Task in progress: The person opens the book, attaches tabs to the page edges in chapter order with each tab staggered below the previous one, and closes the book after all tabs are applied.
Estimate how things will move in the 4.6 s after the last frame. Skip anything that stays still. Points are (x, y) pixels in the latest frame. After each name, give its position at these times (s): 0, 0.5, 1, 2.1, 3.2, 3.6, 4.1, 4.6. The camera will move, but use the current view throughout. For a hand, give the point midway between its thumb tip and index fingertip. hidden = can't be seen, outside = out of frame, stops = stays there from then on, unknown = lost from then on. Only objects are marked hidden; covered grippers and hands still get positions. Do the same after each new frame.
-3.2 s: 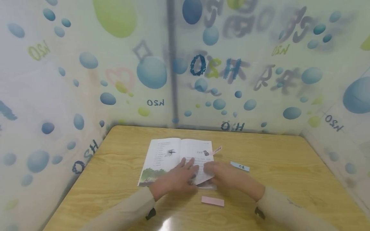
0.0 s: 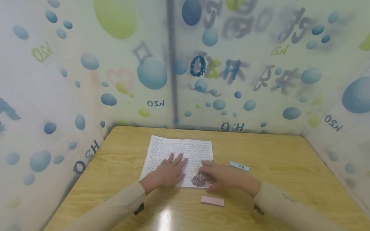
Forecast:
left hand: (183, 166) (183, 166) (183, 169) (195, 176) (193, 168) (183, 153) (165, 145) (158, 155)
right hand: (200, 181) (200, 181) (200, 180) (202, 176) (212, 165) (218, 173) (212, 170) (204, 174)

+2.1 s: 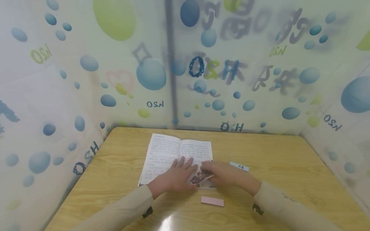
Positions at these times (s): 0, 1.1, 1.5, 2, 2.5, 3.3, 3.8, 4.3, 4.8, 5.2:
left hand: (195, 176) (192, 169) (183, 153) (164, 146) (157, 156) (183, 174) (182, 173) (195, 174) unknown
right hand: (201, 176) (211, 165) (218, 173) (211, 170) (204, 175) (199, 180) (202, 179) (201, 177) (204, 169) (208, 159)

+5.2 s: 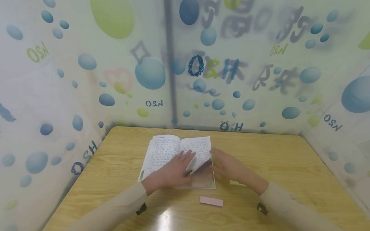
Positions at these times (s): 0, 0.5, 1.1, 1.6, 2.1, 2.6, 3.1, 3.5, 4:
left hand: (190, 165) (177, 152) (158, 149) (156, 155) (179, 168) (191, 175) unknown
right hand: (207, 159) (207, 166) (201, 175) (200, 179) (199, 180) (196, 180) (199, 180) (200, 177) (200, 174)

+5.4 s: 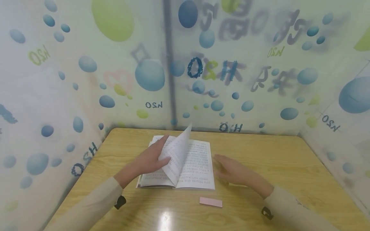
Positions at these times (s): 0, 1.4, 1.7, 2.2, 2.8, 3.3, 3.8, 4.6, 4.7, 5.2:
left hand: (166, 146) (183, 164) (190, 168) unknown
right hand: (212, 165) (198, 181) (199, 181) (200, 181) (201, 181) (201, 176) (208, 159) (210, 164) stops

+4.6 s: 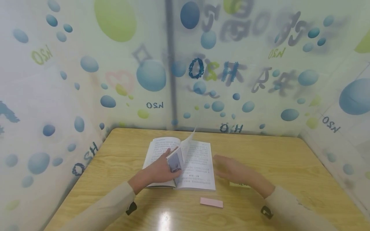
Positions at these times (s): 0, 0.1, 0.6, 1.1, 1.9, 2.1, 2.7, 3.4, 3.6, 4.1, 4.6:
left hand: (174, 161) (177, 163) (178, 175) (168, 155) (156, 164) (154, 166) (148, 170) stops
right hand: (211, 164) (210, 164) (211, 164) (208, 165) (183, 166) (173, 170) (156, 182) stops

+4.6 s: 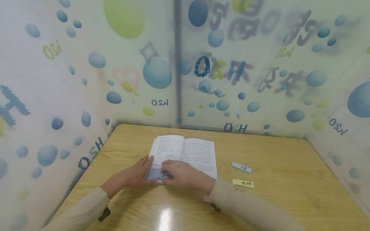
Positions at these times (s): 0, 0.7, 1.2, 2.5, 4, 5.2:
blue sticky tab pad: (242, 167) (242, 167) (242, 167) (242, 167) (229, 160) (209, 162)
left hand: (151, 170) (151, 170) (152, 170) (186, 173) (200, 160) (202, 166)
right hand: (159, 177) (164, 163) (170, 156) (208, 177) (230, 163) (209, 165)

